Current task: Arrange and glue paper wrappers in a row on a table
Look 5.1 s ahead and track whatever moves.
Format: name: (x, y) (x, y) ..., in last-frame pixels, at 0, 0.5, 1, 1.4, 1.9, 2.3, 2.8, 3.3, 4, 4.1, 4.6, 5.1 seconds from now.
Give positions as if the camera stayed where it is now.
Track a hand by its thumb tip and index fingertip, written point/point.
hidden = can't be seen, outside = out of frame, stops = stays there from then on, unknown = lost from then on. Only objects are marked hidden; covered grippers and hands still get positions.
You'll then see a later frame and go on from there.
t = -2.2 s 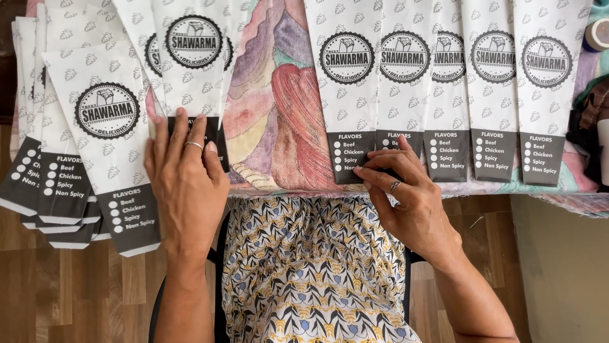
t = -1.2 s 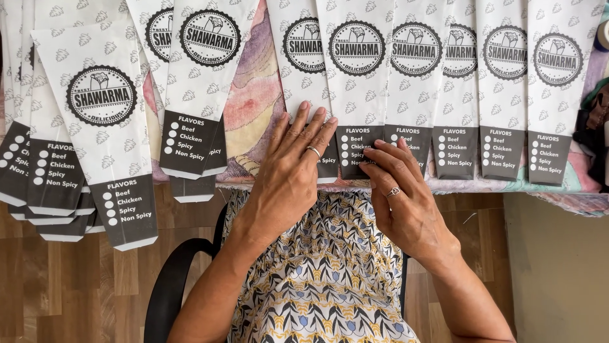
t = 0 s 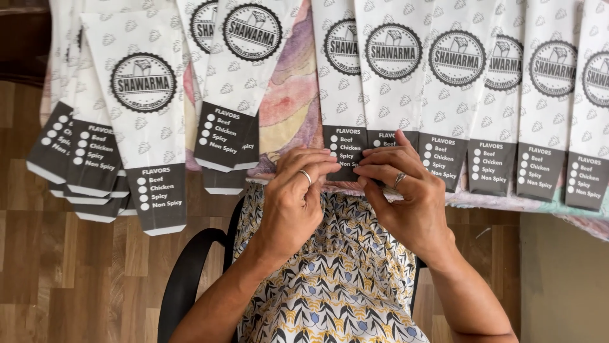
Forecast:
shawarma paper wrapper: (240, 71) (288, 80) (289, 82) (276, 84) (292, 84) (295, 84) (295, 82) (297, 83) (308, 83) stops
shawarma paper wrapper: (201, 62) (201, 62) (244, 79) (230, 79) (213, 77) (213, 77) (213, 77) (213, 77) (254, 73) stops
shawarma paper wrapper: (225, 180) (225, 180) (225, 180) (182, 84) (234, 50) (160, 87) stops
left hand: (325, 174)/(336, 165) (293, 159)/(304, 124) (272, 136)/(268, 102) (250, 138)/(232, 93) (214, 126)/(206, 91) (293, 185)/(290, 171) (290, 168)/(288, 165) (282, 166)/(288, 159) (274, 165)/(275, 136) (281, 167)/(279, 137) (249, 178)/(244, 161) (247, 161)/(241, 153)
right hand: (361, 177)/(355, 172) (362, 178)/(348, 172) (346, 178)/(319, 162) (293, 191)/(290, 162) (299, 189)/(296, 161) (301, 191)/(304, 177) (303, 175)/(306, 176) (308, 169)/(307, 170) (313, 175)/(296, 166) (312, 175)/(297, 166) (256, 183)/(258, 170) (257, 164)/(262, 166)

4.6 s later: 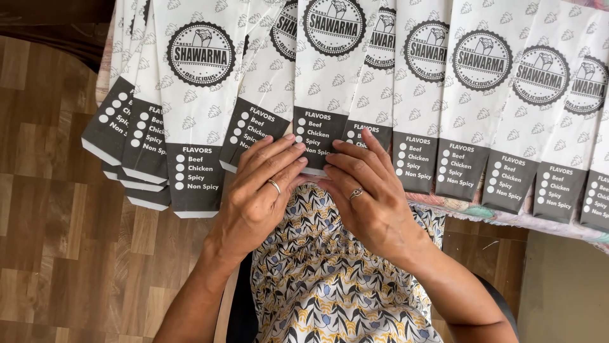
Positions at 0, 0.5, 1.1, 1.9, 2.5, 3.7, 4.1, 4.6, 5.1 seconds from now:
shawarma paper wrapper: (270, 74) (270, 74) (270, 74) (273, 60) (265, 61) (284, 54) (279, 77) stops
left hand: (307, 177)/(306, 160) (309, 160)/(305, 151) (283, 158)/(299, 142) (291, 138)/(280, 107) (258, 160)/(256, 143) (247, 141)/(254, 127) (226, 141)/(239, 130) (216, 145)/(181, 120) (446, 169)/(442, 167)
right hand: (316, 185)/(323, 172) (322, 165)/(328, 169) (325, 163)/(323, 159) (329, 165)/(313, 155) (264, 169)/(270, 156) (290, 151)/(281, 148) (285, 154)/(278, 146) (304, 186)/(302, 182) outside

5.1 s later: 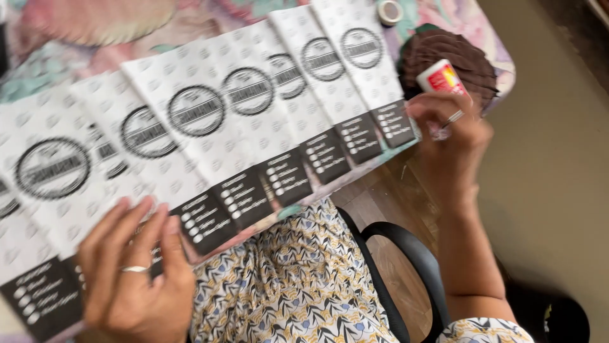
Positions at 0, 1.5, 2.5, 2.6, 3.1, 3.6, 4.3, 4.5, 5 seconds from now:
white glue bottle with red tip: (443, 88) (479, 112) (504, 110) (502, 110) (522, 109) (436, 124) (452, 123) (428, 128) (474, 117)
left hand: (167, 207)/(165, 207) (410, 144)/(411, 107) (398, 113)/(410, 107) (398, 114)/(410, 106) (389, 114)/(398, 97) (378, 155)/(380, 123) (378, 138)/(377, 125) (365, 127)/(376, 124) (357, 133)/(366, 121)
right hand: (422, 108)/(413, 111) (462, 127)/(480, 110) (488, 122)/(517, 105) (487, 122)/(519, 103) (512, 119)/(531, 108) (428, 141)/(449, 119) (440, 140)/(475, 111) (417, 144)/(442, 117) (466, 131)/(486, 115)

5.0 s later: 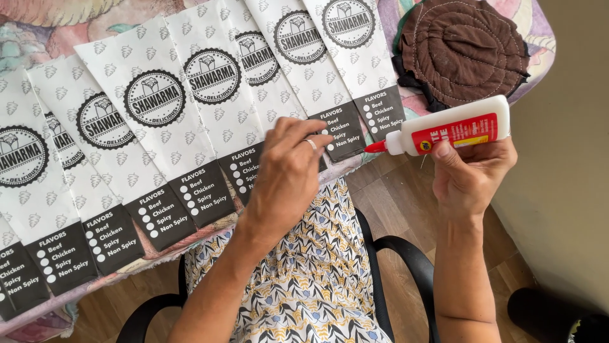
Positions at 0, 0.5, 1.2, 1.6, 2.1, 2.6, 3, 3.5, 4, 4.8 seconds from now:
white glue bottle with red tip: (449, 129) (427, 132) (425, 136) (357, 156) (400, 142) (379, 147) (369, 152) (287, 177) (322, 170) (324, 171)
left hand: (320, 148)/(329, 136) (319, 158)/(336, 143) (307, 172)/(306, 156) (310, 191)/(305, 156) (310, 175)/(304, 155) (291, 165)/(302, 158) (259, 181)/(256, 169) (260, 215)/(251, 175) (260, 195)/(255, 174) (220, 192)/(215, 180)
right hand: (440, 145)/(464, 126) (413, 149)/(449, 122) (411, 155)/(446, 125) (348, 174)/(371, 151) (388, 162)/(425, 126) (368, 166)/(398, 129) (360, 173)/(389, 138) (278, 201)/(291, 169) (312, 194)/(337, 158) (316, 191)/(342, 154)

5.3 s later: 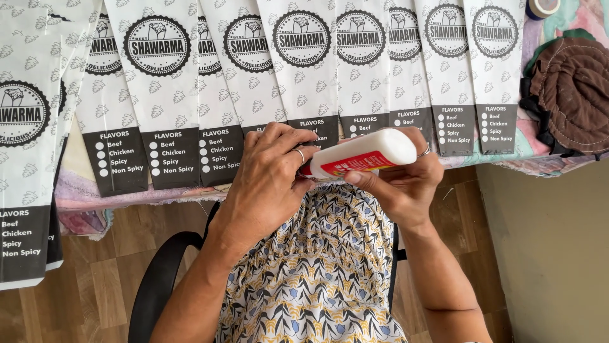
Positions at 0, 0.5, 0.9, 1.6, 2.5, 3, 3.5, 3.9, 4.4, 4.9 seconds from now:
white glue bottle with red tip: (360, 155) (405, 154) (399, 154) (345, 158) (338, 158) (379, 150) (275, 156) (304, 151) (262, 155) (287, 143)
left hand: (318, 185)/(319, 147) (317, 166)/(318, 148) (301, 157)/(317, 145) (279, 190)/(276, 153) (268, 172)/(273, 156) (245, 160)/(256, 145) (221, 198)/(215, 159) (217, 183)/(215, 165) (201, 179)/(211, 156) (162, 166)/(153, 152)
right hand: (349, 176)/(370, 149) (392, 171)/(430, 159) (390, 172)/(426, 139) (334, 180)/(360, 150) (325, 178)/(354, 149) (372, 169)/(409, 135) (265, 177)/(290, 155) (299, 171)/(326, 141) (253, 174)/(274, 151) (290, 167)/(322, 134)

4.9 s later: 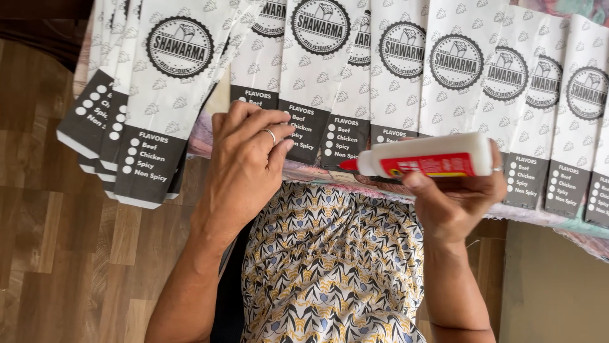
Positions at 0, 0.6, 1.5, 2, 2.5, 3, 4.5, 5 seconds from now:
white glue bottle with red tip: (426, 158) (341, 142) (383, 153) (324, 137) (311, 130) (297, 131) outside outside
left hand: (292, 142)/(293, 127) (284, 167)/(291, 133) (274, 154)/(290, 137) (245, 152)/(249, 126) (242, 159)/(248, 124) (230, 148)/(248, 124) (585, 224)/(608, 217) (586, 219)/(579, 216)
right hand: (411, 180)/(485, 162) (332, 160)/(362, 158) (375, 172)/(422, 165) (315, 154)/(345, 147) (306, 147)/(329, 131) (291, 150)/(320, 137) outside outside

